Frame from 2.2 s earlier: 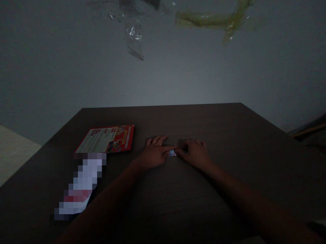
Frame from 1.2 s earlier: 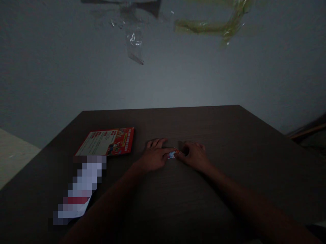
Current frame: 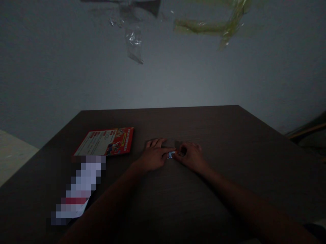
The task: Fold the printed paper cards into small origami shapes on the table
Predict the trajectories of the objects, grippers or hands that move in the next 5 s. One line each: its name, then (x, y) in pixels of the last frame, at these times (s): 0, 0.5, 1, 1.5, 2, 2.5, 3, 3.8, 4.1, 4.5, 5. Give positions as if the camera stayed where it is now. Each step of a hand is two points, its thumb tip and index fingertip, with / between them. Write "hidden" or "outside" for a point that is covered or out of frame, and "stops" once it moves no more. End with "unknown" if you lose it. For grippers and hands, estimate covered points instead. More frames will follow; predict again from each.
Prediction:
left hand: (167, 155)/(175, 149) (167, 154)/(175, 149) (168, 155)/(175, 149) (166, 154)/(175, 149) (165, 155)/(174, 150) (164, 155)/(173, 150) (165, 155)/(172, 150) (171, 158)/(177, 157) stops
right hand: (175, 154)/(180, 153) (174, 154)/(179, 153) (172, 155)/(177, 153) (171, 155)/(177, 154) (169, 155)/(176, 154) (168, 155)/(175, 154) (170, 155)/(175, 153) (176, 154)/(177, 152) (177, 155)/(177, 152) (178, 156)/(178, 153) (180, 155)/(178, 152)

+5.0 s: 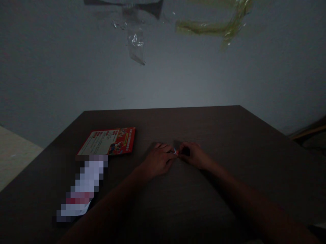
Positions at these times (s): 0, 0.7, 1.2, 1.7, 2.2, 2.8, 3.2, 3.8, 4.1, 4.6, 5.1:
left hand: (173, 160)/(178, 159) (173, 160)/(178, 159) (172, 160)/(179, 158) (173, 160)/(179, 158) (174, 158)/(179, 157) (172, 156)/(177, 155) (173, 155)/(177, 151) (173, 155)/(176, 154) (174, 155)/(176, 154) (174, 155)/(176, 153) (172, 154)/(173, 150)
right hand: (181, 156)/(179, 153) (182, 156)/(180, 154) (184, 157)/(182, 154) (187, 157)/(186, 155) (188, 157)/(186, 155) (186, 157)/(184, 155) (185, 154)/(182, 152) (184, 153)/(181, 152) (184, 154)/(183, 153) (185, 152)/(183, 153) (185, 150)/(184, 148)

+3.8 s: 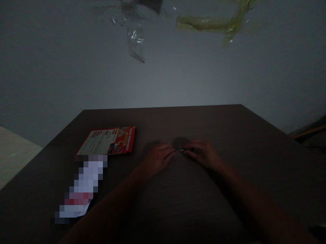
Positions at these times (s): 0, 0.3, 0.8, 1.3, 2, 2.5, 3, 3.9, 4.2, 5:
small folded printed paper: (179, 150) (179, 151) (179, 150) (176, 149) (174, 151) (174, 153) (174, 155) (175, 155) (176, 157) (176, 164)
left hand: (174, 154)/(177, 153) (175, 154)/(177, 153) (175, 155)/(177, 152) (173, 153)/(174, 149) (171, 152)/(175, 149) (168, 156)/(174, 150) (169, 157)/(174, 153) (169, 157)/(173, 152) (170, 156)/(173, 153) (175, 161)/(176, 156)
right hand: (185, 153)/(183, 151) (185, 153)/(184, 153) (186, 151)/(184, 152) (186, 150)/(186, 148) (182, 151)/(180, 147) (180, 155)/(179, 147) (179, 157)/(178, 148) (178, 159)/(178, 149) (179, 156)/(178, 152) (179, 162)/(174, 154)

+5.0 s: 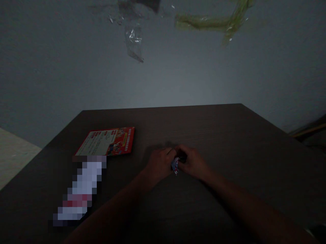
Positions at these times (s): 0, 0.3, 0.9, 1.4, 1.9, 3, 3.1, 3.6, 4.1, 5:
small folded printed paper: (175, 165) (175, 164) (181, 157) (182, 159) (183, 161) (182, 160) (183, 161) (182, 160) (174, 149) (178, 152)
left hand: (174, 162)/(175, 157) (173, 164)/(176, 158) (173, 152)/(179, 148) (174, 152)/(178, 149) (176, 153)/(180, 156) (176, 152)/(175, 158) (176, 152)/(175, 158) (177, 153)/(175, 158) (168, 144)/(167, 151) (176, 155)/(176, 152)
right hand: (178, 162)/(173, 155) (176, 162)/(172, 155) (179, 157)/(178, 152) (178, 158)/(178, 155) (178, 160)/(179, 160) (178, 162)/(174, 165) (177, 162)/(174, 166) (177, 162)/(174, 167) (184, 153)/(180, 156) (179, 159)/(179, 149)

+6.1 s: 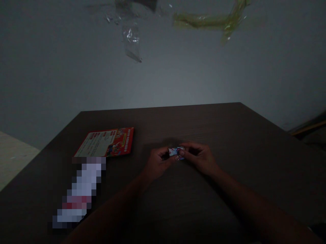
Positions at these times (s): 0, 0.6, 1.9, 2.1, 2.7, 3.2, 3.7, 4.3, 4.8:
small folded printed paper: (177, 152) (175, 152) (171, 153) (173, 151) (173, 154) (173, 158) stops
left hand: (178, 158)/(177, 157) (178, 155)/(176, 155) (177, 154)/(178, 154) (176, 153)/(175, 154) (176, 154)/(175, 158) (180, 158)/(177, 162) (180, 157)/(177, 162) (181, 157)/(177, 163) (181, 158)/(177, 165)
right hand: (181, 153)/(178, 148) (182, 149)/(179, 147) (181, 150)/(179, 149) (184, 144)/(181, 151) (180, 150)/(180, 157) (181, 156)/(183, 162) (181, 155)/(186, 162) (181, 154)/(183, 160) (180, 154)/(180, 158)

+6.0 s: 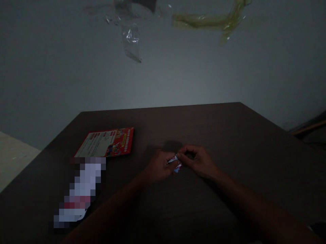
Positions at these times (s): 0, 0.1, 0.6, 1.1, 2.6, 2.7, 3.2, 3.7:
left hand: (181, 162)/(178, 169) (181, 163)/(177, 170) (179, 159)/(177, 163) (182, 160)/(179, 168) (181, 168)/(178, 173) (180, 169)/(178, 173) (177, 158)/(175, 165) (182, 161)/(179, 170)

